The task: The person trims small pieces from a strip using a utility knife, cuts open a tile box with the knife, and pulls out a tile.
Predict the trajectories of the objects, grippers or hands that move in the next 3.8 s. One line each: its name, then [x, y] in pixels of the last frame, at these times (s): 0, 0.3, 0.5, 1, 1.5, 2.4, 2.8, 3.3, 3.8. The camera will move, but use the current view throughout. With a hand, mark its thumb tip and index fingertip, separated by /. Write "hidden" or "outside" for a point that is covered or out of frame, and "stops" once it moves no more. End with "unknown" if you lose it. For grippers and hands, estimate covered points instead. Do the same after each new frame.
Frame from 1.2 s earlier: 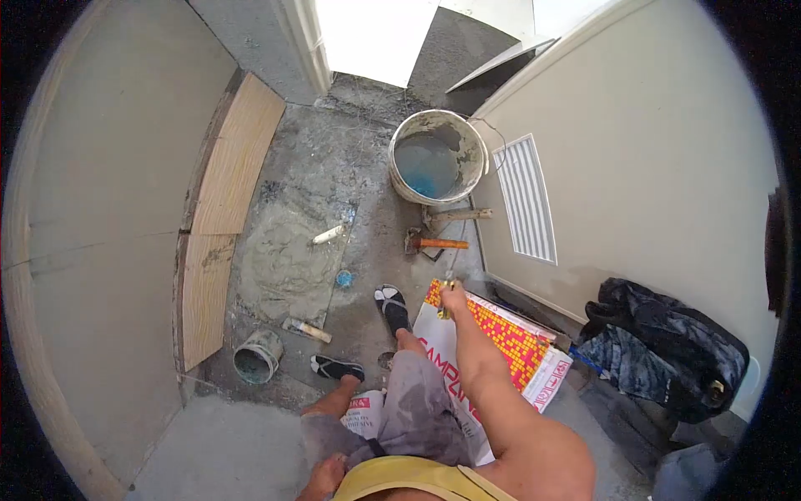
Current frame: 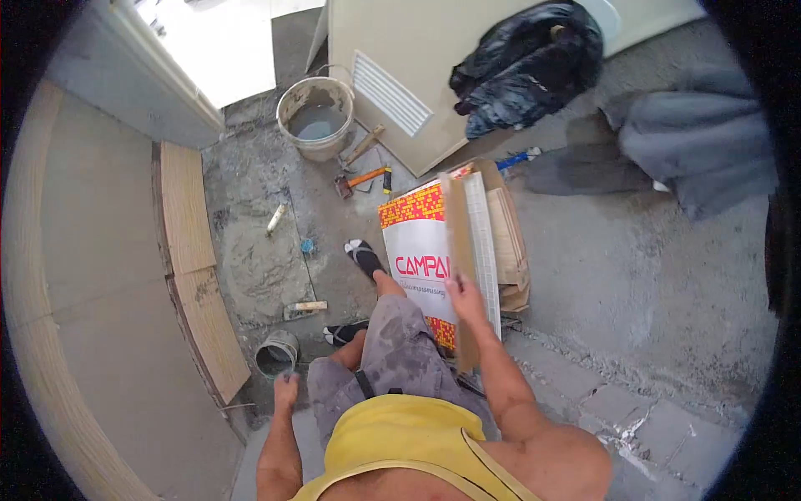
large tile with grid-patterned back: [482, 250] [482, 250] [486, 246] [485, 245] [471, 253] [504, 260] [520, 271] [502, 352] [239, 388]
left hand: [297, 375]/[287, 373] [349, 281]/[343, 274] [377, 267]/[369, 254] [364, 299]/[357, 289] [430, 261]/[425, 251] [315, 338]/[310, 331] [317, 338]/[314, 328] [342, 308]/[364, 296] [206, 346]/[263, 310]
right hand: [455, 278]/[461, 275] [490, 276]/[506, 268] [484, 284]/[499, 269] [481, 283]/[496, 270] [471, 276]/[469, 276] [513, 281]/[516, 281] [557, 297]/[557, 293] [647, 479]/[673, 423] unknown

